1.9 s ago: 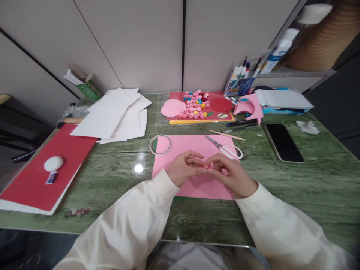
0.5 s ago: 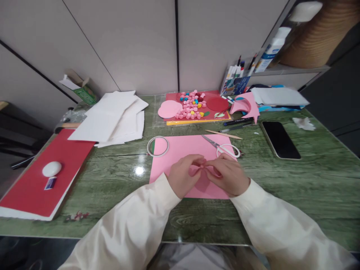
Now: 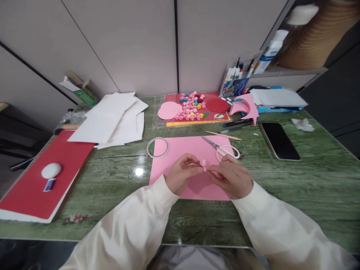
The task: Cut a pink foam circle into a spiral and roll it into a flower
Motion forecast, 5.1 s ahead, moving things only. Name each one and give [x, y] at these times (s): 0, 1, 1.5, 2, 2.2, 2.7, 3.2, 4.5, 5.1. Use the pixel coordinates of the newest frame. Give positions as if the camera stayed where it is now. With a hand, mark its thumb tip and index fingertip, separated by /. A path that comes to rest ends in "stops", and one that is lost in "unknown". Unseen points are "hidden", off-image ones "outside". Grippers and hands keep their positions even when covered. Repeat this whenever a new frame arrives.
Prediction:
left hand: [205, 170]/[197, 162] [206, 175]/[200, 161] [207, 176]/[204, 170] [209, 176]/[202, 171] [209, 175]/[202, 171] [210, 180]/[203, 171] [209, 175]/[203, 171] [206, 179]/[201, 174] [207, 179]/[202, 174]

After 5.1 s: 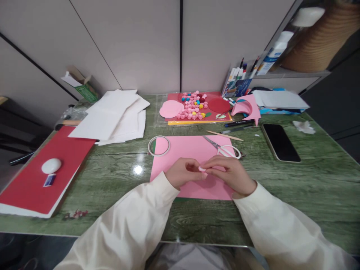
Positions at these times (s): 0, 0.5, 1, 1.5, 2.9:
right hand: [206, 171]/[201, 168] [206, 170]/[203, 171] [209, 170]/[202, 168] [208, 170]/[204, 170] [208, 176]/[204, 177]

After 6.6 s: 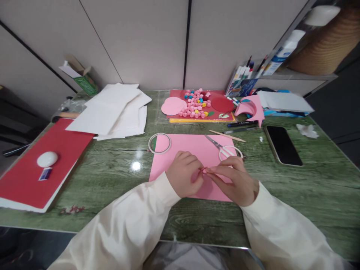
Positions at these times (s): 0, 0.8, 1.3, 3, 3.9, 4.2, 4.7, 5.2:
small pink rolled craft piece: [205, 171] [206, 169] [208, 163] [201, 157] [201, 157] [202, 158] [203, 160] [199, 158]
pointed wooden stick: [227, 136] [227, 136] [227, 136] hidden [241, 178] [238, 179] [232, 186] [226, 186]
left hand: [202, 173]/[204, 172] [209, 173]/[208, 173] [211, 168]/[208, 164] [202, 159]/[203, 158] [204, 160]/[203, 157] [204, 161]/[203, 158] [205, 163]/[204, 160] [203, 160]/[202, 157]
right hand: [210, 173]/[210, 169] [209, 170]/[208, 156] [210, 165]/[213, 154] unknown

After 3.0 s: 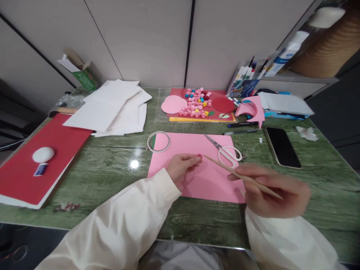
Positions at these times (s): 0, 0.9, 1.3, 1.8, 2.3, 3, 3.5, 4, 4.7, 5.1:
small pink rolled craft piece: [200, 157] [200, 157] [201, 158] [202, 159] [198, 157] [202, 162] [200, 159] [204, 162] [208, 166] [208, 167]
pointed wooden stick: hidden [241, 178] [237, 180] [231, 187] [225, 186] [224, 193] [215, 192] [248, 175] [222, 163] [224, 164]
left hand: [201, 158]/[202, 158] [203, 159]/[202, 157] [203, 161]/[202, 157] [204, 162]/[203, 160] [202, 159]/[201, 157] [204, 163]/[205, 162] [202, 160]/[203, 159] [206, 163]/[207, 163] [212, 173]/[212, 166] [212, 173]/[212, 168]

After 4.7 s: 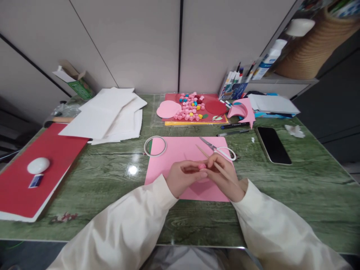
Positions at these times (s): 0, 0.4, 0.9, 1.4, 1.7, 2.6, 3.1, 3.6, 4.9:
left hand: [206, 174]/[206, 167] [206, 174]/[206, 169] [203, 168]/[208, 165] [201, 166]/[204, 169] [200, 164]/[203, 168] [204, 169]/[206, 166] [202, 167]/[205, 164] [200, 163]/[204, 167] [206, 174]/[204, 168]
right hand: [203, 171]/[211, 169] [204, 171]/[213, 171] [204, 170]/[215, 163] [203, 171]/[207, 162] [204, 169]/[207, 162] [204, 169]/[215, 168] [206, 163]/[209, 163] [204, 167]/[208, 164] [202, 172]/[214, 176]

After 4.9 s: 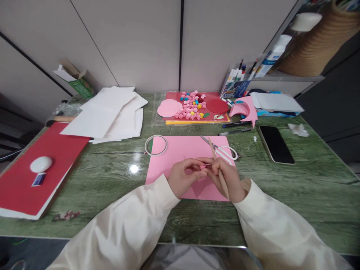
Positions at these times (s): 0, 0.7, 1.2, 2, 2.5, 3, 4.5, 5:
left hand: [207, 173]/[205, 168] [208, 171]/[206, 166] [202, 163]/[205, 164] [202, 164]/[205, 165] [202, 164]/[205, 166] [205, 169]/[205, 166] stops
right hand: [203, 172]/[215, 176] [203, 173]/[213, 172] [208, 163]/[212, 165] [206, 164]/[212, 166] [206, 162]/[211, 163] [204, 166]/[211, 163] [205, 166]/[209, 163] [204, 168]/[208, 163]

